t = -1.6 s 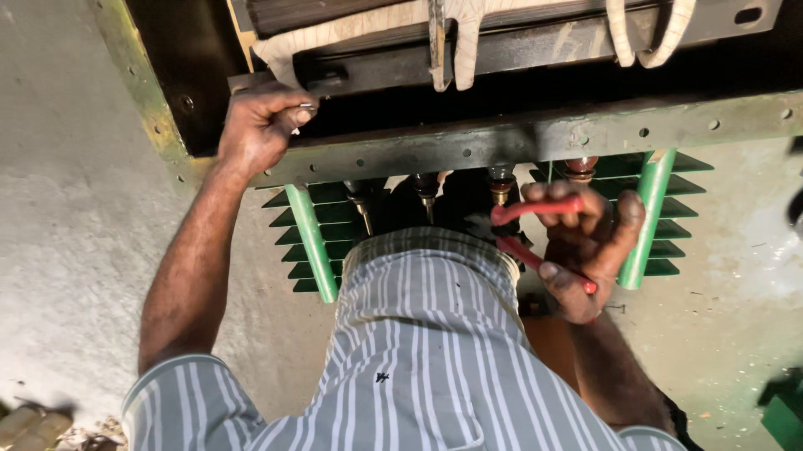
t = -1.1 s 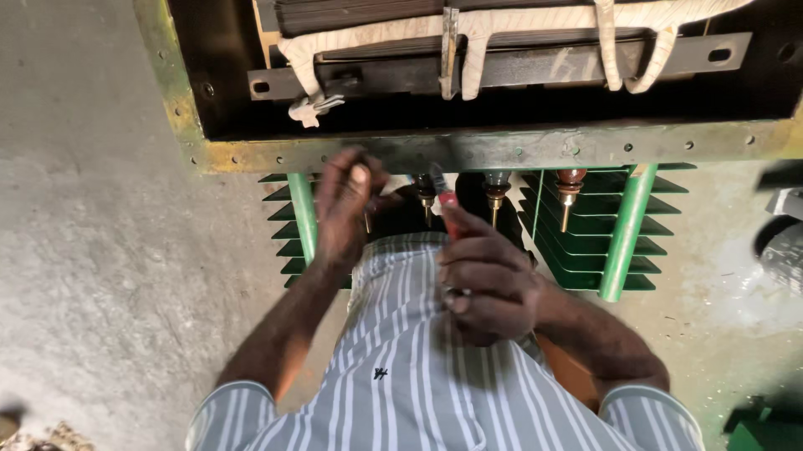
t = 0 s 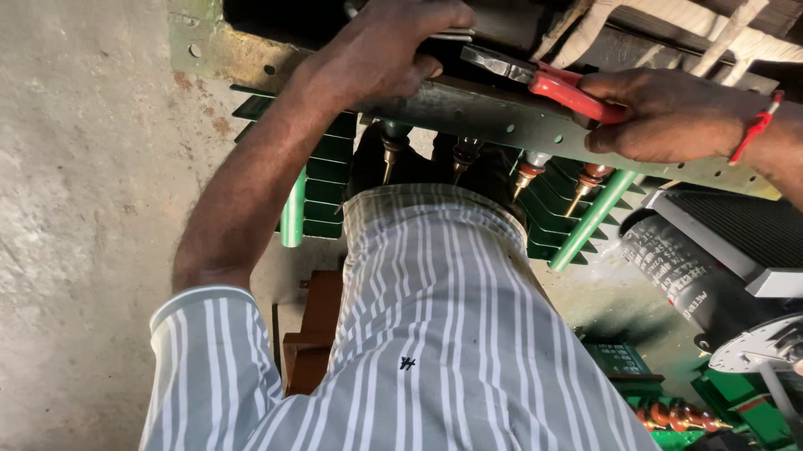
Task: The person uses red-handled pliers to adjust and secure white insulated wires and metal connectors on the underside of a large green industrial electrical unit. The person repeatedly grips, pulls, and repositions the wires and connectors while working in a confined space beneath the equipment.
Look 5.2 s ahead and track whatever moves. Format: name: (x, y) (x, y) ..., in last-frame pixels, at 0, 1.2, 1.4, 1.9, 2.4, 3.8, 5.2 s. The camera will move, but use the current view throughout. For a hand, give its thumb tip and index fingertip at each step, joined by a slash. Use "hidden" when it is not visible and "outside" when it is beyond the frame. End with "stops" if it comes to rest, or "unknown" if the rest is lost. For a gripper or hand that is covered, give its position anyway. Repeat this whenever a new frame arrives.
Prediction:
red-handled pliers: (547, 83) (527, 111) (523, 119) (523, 117) (517, 136) (557, 131) (529, 121)
white insulated wire lead with bare metal ends: (433, 33) (374, 43) (376, 46) (369, 40) (367, 40) (398, 28) (364, 32)
left hand: (439, 69)/(462, 20) (460, 102)/(461, 72) (454, 105)/(459, 78) (456, 115)/(464, 76) (447, 131)/(461, 87) (456, 117)/(439, 41) (460, 106)/(466, 82)
right hand: (590, 144)/(590, 114) (593, 153)/(550, 86) (590, 157)/(546, 93) (597, 152)/(546, 89) (588, 180)/(538, 135) (597, 185)/(592, 172) (609, 159)/(553, 92)

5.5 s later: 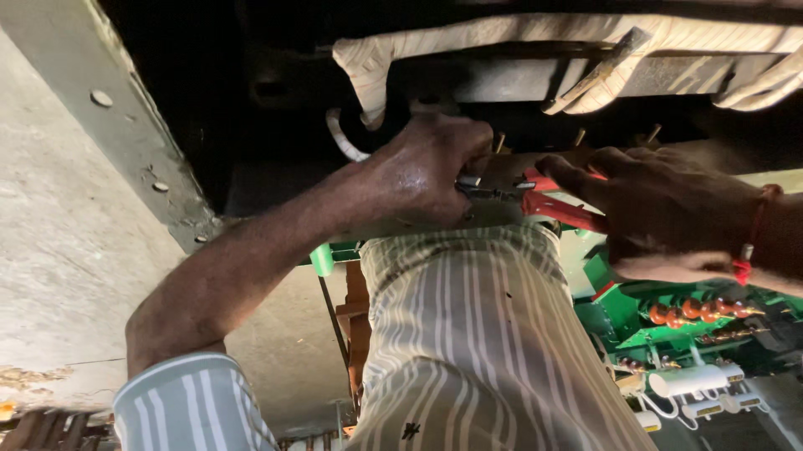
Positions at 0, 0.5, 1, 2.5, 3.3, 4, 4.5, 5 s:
red-handled pliers: (532, 194) (517, 196) (507, 167) (550, 137) (479, 167) (438, 154) (439, 180) (427, 204)
white insulated wire lead with bare metal ends: (356, 154) (362, 170) (347, 149) (400, 130) (420, 75) (402, 60) (377, 87) (389, 155)
left hand: (465, 196)/(463, 167) (442, 199)/(455, 179) (426, 183)/(441, 162) (425, 159)/(435, 105) (431, 86)/(441, 68) (420, 75)/(422, 49) (400, 97)/(400, 70) (461, 183)/(428, 169)
right hand: (619, 243)/(550, 152) (613, 229)/(526, 157) (602, 191)/(525, 123) (653, 206)/(611, 159) (455, 234)/(451, 195) (416, 214)/(468, 140) (417, 251)/(464, 166) (418, 280)/(449, 189)

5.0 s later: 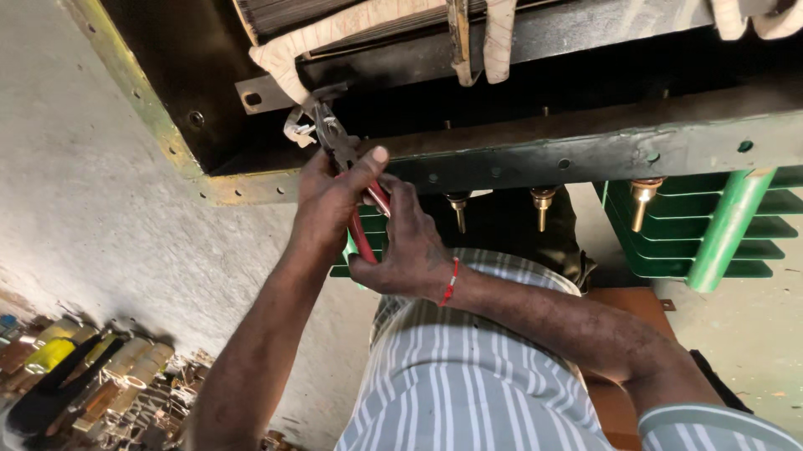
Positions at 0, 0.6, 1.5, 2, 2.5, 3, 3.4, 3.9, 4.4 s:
red-handled pliers: (354, 182) (365, 187) (383, 199) (403, 194) (392, 165) (417, 149) (407, 156) (411, 152) (422, 157)
white insulated wire lead with bare metal ends: (300, 132) (300, 131) (319, 142) (337, 142) (317, 121) (336, 106) (330, 110) stops
left hand: (376, 160)/(363, 154) (379, 159)/(365, 155) (408, 177)/(397, 189) (418, 173)/(414, 189) (390, 168)/(411, 130) (437, 140)/(433, 109) (429, 139)/(426, 121) (423, 162)/(432, 98) (426, 179)/(455, 105)
right hand: (354, 256)/(381, 171) (389, 249)/(362, 239) (391, 278)/(373, 253) (400, 268)/(413, 234) (386, 268)/(435, 174) (416, 237)/(443, 167) (404, 242)/(427, 163) (410, 233)/(415, 222) (405, 253)/(411, 242)

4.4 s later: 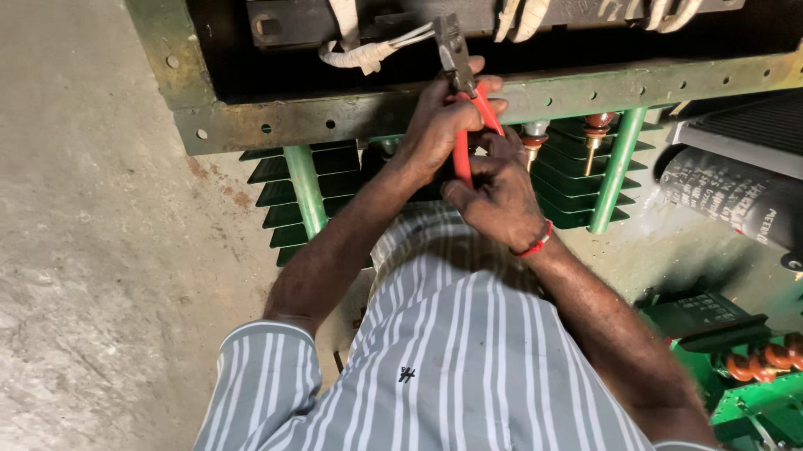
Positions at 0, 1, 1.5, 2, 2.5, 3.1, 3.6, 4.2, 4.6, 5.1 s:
red-handled pliers: (467, 100) (437, 101) (434, 112) (410, 131) (404, 117) (433, 101) (439, 83) (510, 107) (544, 150) (574, 115)
white insulated wire lead with bare metal ends: (366, 56) (364, 59) (362, 65) (346, 79) (339, 72) (357, 61) (367, 47) (386, 32) (354, 54) (321, 76)
left hand: (470, 120)/(479, 63) (443, 121)/(440, 44) (447, 124)/(453, 69) (448, 136)/(436, 111) (442, 111)/(422, 103) (458, 103)/(422, 97) (456, 84)/(444, 62) (409, 17)/outside (405, 49)/(398, 41) (408, 85)/(402, 74)
right hand: (452, 193)/(455, 183) (424, 190)/(444, 158) (427, 209)/(467, 166) (413, 225)/(416, 178) (414, 208)/(396, 171) (432, 182)/(416, 141) (432, 160)/(435, 133) (527, 191)/(487, 159) (548, 228)/(516, 204) (589, 196)/(556, 167)

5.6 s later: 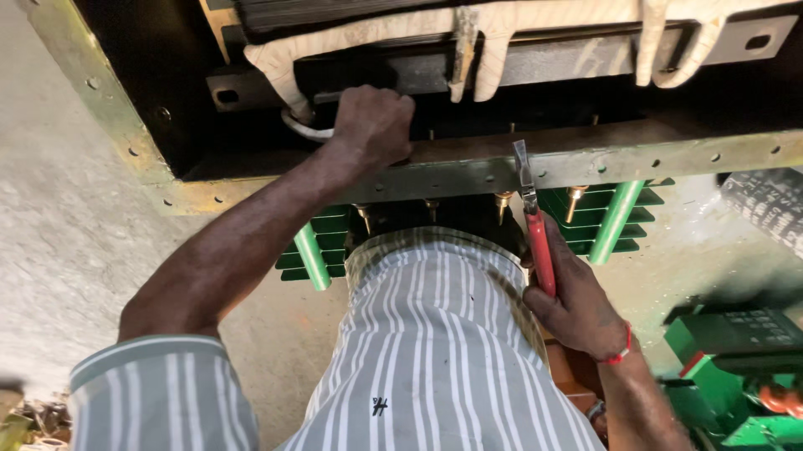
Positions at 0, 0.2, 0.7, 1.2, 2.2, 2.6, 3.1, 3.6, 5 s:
red-handled pliers: (534, 219) (500, 218) (476, 206) (421, 128) (380, 162) (409, 200) (423, 203) (404, 192) (406, 197)
white insulated wire lead with bare metal ends: (320, 133) (324, 141) (332, 140) (315, 140) (333, 164) (328, 171) (330, 174) (338, 157) (349, 165)
left hand: (398, 140)/(394, 128) (407, 143)/(394, 135) (490, 239)/(471, 158) (391, 166)/(367, 115) (388, 180)/(383, 169) (383, 188)/(378, 179) (382, 192)/(380, 179) (386, 223)/(418, 197) (417, 263)/(417, 240)
right hand: (532, 293)/(544, 210) (526, 285)/(530, 201) (533, 229)/(539, 141) (463, 161)/(504, 52) (370, 235)/(379, 204) (402, 259)/(413, 268) (431, 246)/(449, 260) (427, 267)/(429, 257) (404, 268)/(387, 258)

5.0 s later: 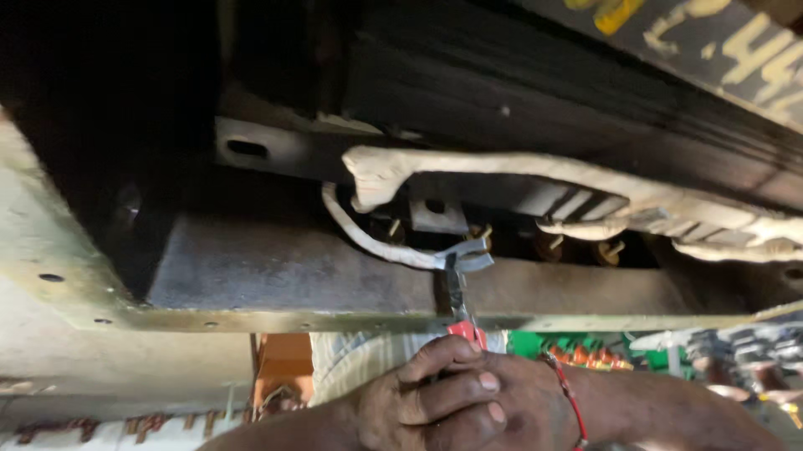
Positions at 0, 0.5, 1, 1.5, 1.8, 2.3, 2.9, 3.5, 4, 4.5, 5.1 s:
red-handled pliers: (463, 330) (479, 326) (483, 383) (453, 319) (439, 314) (438, 314) (440, 324) (435, 305) (456, 308) (470, 336) outside
white insulated wire lead with bare metal ends: (389, 252) (385, 243) (356, 282) (334, 279) (330, 272) (381, 255) (411, 257) (397, 245) (417, 249) (404, 279) (404, 328)
left hand: (470, 423)/(487, 416) (496, 406)/(461, 385) (499, 419)/(422, 397) (495, 421)/(496, 430) (455, 439)/(448, 418) (409, 434)/(428, 393) (397, 424)/(397, 390) (404, 396)/(407, 374) (510, 450)/(503, 413) (472, 398)/(520, 281) outside/(622, 426)
right hand: outside/(453, 436) outside/(437, 434) outside/(465, 424) (529, 439)/(516, 400) (555, 450)/(544, 414) outside/(531, 443) outside/(505, 427) (478, 437)/(506, 418) (463, 428)/(468, 405) (541, 414)/(522, 381) outside

